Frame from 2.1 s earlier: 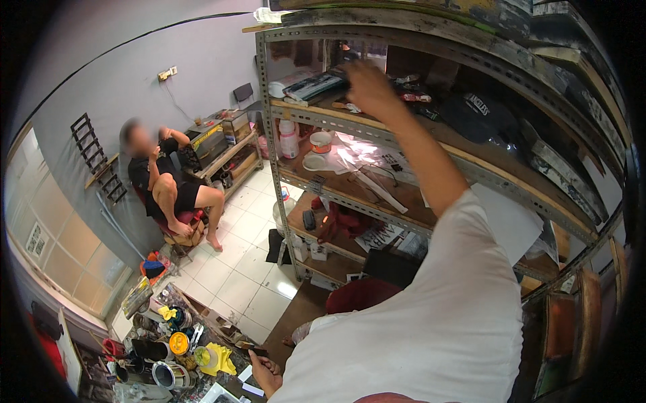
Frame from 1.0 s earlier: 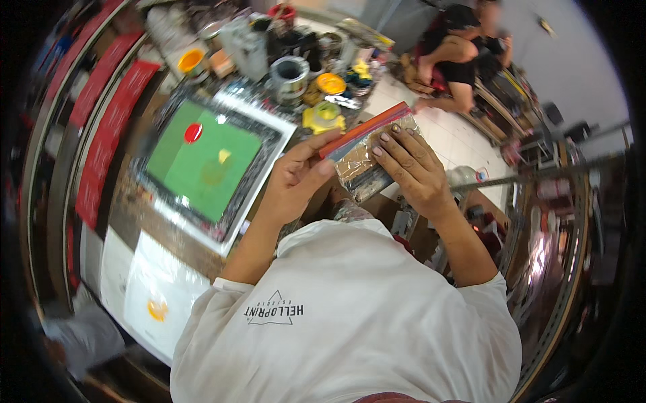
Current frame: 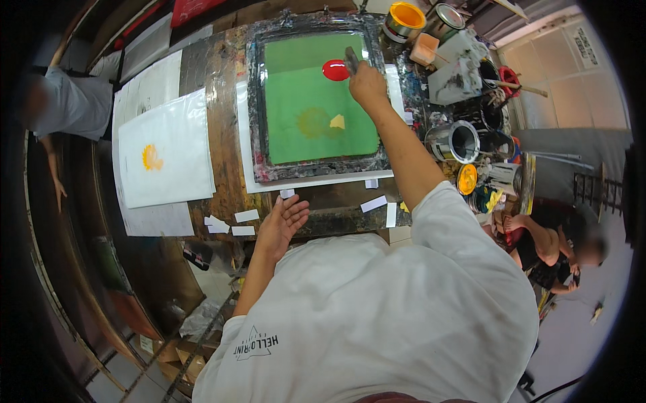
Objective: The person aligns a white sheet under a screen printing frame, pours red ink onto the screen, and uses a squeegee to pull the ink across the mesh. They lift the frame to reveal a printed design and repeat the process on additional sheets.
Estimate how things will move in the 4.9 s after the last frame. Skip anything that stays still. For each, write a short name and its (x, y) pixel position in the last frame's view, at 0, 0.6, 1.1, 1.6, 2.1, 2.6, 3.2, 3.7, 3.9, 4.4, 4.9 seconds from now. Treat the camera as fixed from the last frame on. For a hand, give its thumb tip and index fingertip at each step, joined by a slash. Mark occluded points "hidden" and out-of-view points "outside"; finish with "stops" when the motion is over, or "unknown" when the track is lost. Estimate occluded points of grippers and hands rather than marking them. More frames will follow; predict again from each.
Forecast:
small wooden squeegee: (352, 61) (359, 66) (346, 68) (333, 58) (328, 67) (328, 75) (327, 74) (338, 57) (338, 64) (335, 65) (326, 70)
left hand: (277, 196)/(297, 197) (285, 182)/(305, 189) (282, 171)/(295, 184) (273, 164)/(295, 187) (273, 159)/(298, 187) (273, 159)/(299, 179) (273, 158)/(297, 180) (271, 152)/(292, 183) (270, 154)/(290, 176) (269, 158)/(291, 184) (274, 162)/(286, 188)
right hand: (357, 74)/(362, 70) (360, 79)/(362, 75) (348, 79)/(351, 75) (347, 62)/(341, 53) (345, 69)/(333, 64) (346, 75)/(335, 68) (347, 79)/(336, 69) (354, 65)/(348, 51) (356, 67)/(345, 57) (354, 68)/(342, 57) (345, 72)/(334, 61)

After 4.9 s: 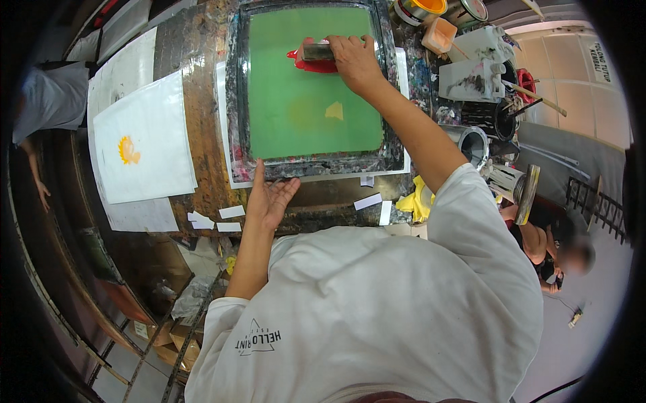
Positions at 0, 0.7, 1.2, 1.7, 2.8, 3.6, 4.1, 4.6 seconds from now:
small wooden squeegee: (321, 51) (319, 58) (321, 60) (322, 53) (331, 135) (328, 117) (327, 72) (329, 124)
left hand: (258, 159)/(272, 180) (263, 167)/(279, 176) (262, 167)/(277, 177) (261, 168)/(277, 173) (259, 163)/(276, 168) (249, 157)/(279, 176) (249, 154)/(277, 173) (248, 159)/(276, 166)
right hand: (344, 54)/(331, 41) (342, 58)/(332, 49) (347, 63)/(337, 54) (345, 54)/(334, 46) (352, 139)/(342, 130) (347, 118)/(339, 106) (345, 81)/(342, 67) (349, 131)/(343, 121)

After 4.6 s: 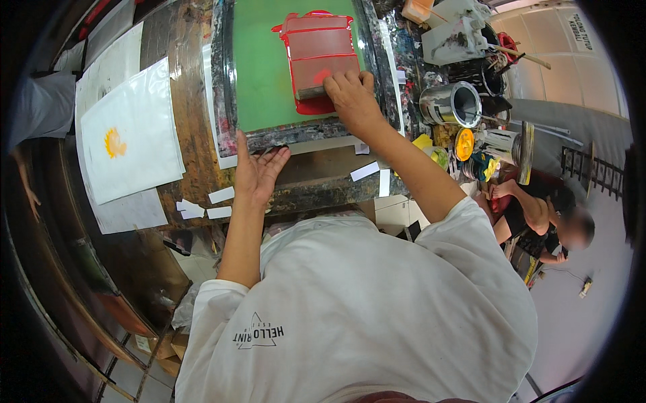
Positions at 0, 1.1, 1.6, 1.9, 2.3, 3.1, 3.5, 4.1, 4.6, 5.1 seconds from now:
small wooden squeegee: (318, 91) hidden hidden hidden outside hidden hidden hidden hidden hidden
screen printing frame with green mesh: (298, 54) (275, 10) outside outside outside (234, 11) outside outside outside (251, 4)
white plastic bag with cartoon print: (302, 84) (302, 84) (304, 84) (269, 82) (158, 96) (98, 9) stops
white plastic bag with cartoon print: (128, 135) (128, 135) (128, 135) (128, 135) (128, 135) (129, 147) (165, 127) (299, 89) stops
left hand: (237, 131)/(266, 143) (287, 165)/(247, 145) (256, 132)/(241, 120) (183, 122)/(176, 114) (117, 137)/(113, 132) (163, 165)/(155, 150) (211, 133)/(208, 113) (347, 164)/(336, 112) (349, 167)/(343, 119) (351, 166)/(348, 121)
right hand: (338, 97)/(331, 86) outside outside outside outside outside outside outside stops

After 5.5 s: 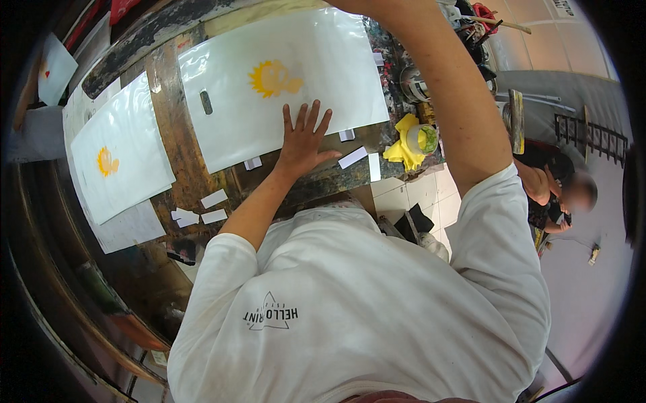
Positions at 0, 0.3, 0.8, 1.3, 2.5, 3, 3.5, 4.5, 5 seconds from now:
small wooden squeegee: hidden hidden (290, 46) hidden (294, 95) (282, 50) (282, 36) outside outside
screen printing frame with green mesh: (197, 12) (137, 53) (241, 57) (220, 55) (269, 56) (271, 56) (272, 55) (229, 18) outside
white plastic bag with cartoon print: (282, 85) (281, 86) (281, 86) (281, 86) (281, 86) (281, 86) (281, 86) (281, 86) (258, 80)
left hand: (339, 156)/(330, 110) (336, 144)/(314, 104) (179, 136)/(228, 107) (296, 159)/(278, 110) (232, 133)/(269, 149) (231, 130)/(268, 151) (229, 134)/(262, 144) (275, 155)/(236, 138) (189, 122)/(173, 110)
right hand: outside outside (286, 55)/(314, 28) (279, 12)/(322, 1) (313, 91)/(303, 83) (298, 49)/(290, 36) (304, 38)/(295, 31) outside outside

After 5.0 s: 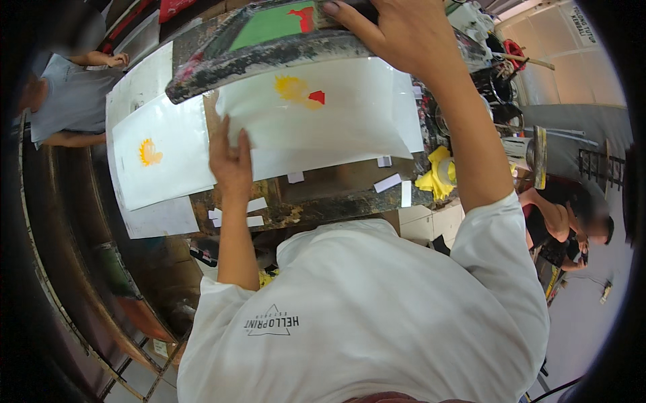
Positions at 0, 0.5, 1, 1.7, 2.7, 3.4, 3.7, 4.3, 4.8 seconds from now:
small wooden squeegee: (341, 13) (351, 9) (356, 11) hidden hidden hidden hidden (342, 107) (339, 122)
screen printing frame with green mesh: (298, 25) (273, 28) (274, 28) (278, 28) (293, 26) (287, 33) (285, 36) (321, 76) (318, 81)
white plastic bag with cartoon print: (308, 101) (215, 103) (204, 97) (204, 97) (204, 97) hidden hidden hidden hidden
white plastic bag with cartoon print: (161, 149) (161, 149) (162, 155) (227, 137) (329, 108) (329, 108) (327, 103) stops
left hand: (243, 131)/(229, 117) (168, 151)/(150, 146) (210, 172)/(199, 158) (297, 132)/(288, 114) (370, 184)/(356, 139) (370, 184)/(357, 141) (371, 176)/(354, 139) (276, 149)/(301, 162) (275, 140)/(301, 146)
right hand: (334, 7)/(377, 6) (344, 13)/outside (351, 12)/outside (334, 5)/outside outside outside outside/(379, 1) (361, 113)/(353, 99) (356, 116)/(347, 109)

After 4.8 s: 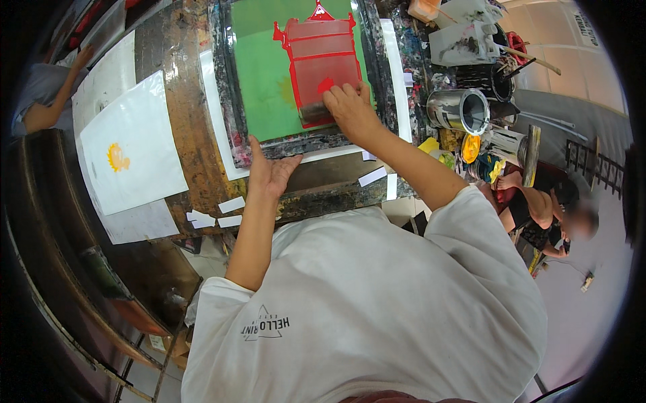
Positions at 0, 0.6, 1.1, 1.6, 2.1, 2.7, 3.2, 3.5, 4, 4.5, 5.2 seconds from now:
small wooden squeegee: (320, 113) (308, 41) (323, 109) (320, 33) (324, 12) outside outside hidden hidden hidden hidden
screen printing frame with green mesh: (297, 65) (298, 62) (300, 62) (267, 48) (272, 26) (232, 15) (235, 17) (258, 17) (249, 19) (257, 15) (250, 24)
white plastic bag with cartoon print: (304, 92) (304, 92) (304, 92) (304, 92) (309, 96) (182, 130) (100, 162) (100, 162) (100, 162) (100, 162) hidden
white plastic bag with cartoon print: (131, 148) (131, 148) (131, 148) (131, 148) (131, 148) (131, 148) (129, 157) (130, 160) (242, 109) (302, 96) (308, 96)
left hand: (250, 134)/(279, 136) (247, 137)/(279, 145) (245, 145)/(274, 148) (279, 155)/(245, 130) (286, 166)/(250, 145) (137, 168)/(124, 160) (181, 175)/(167, 161) (153, 171)/(152, 154) (317, 168)/(285, 126) (368, 175)/(353, 127) (367, 176)/(359, 131)
right hand: (339, 105)/(330, 98) (328, 49)/(319, 40) (334, 115)/(338, 98) (312, 33)/(366, 20) outside outside outside outside outside outside outside

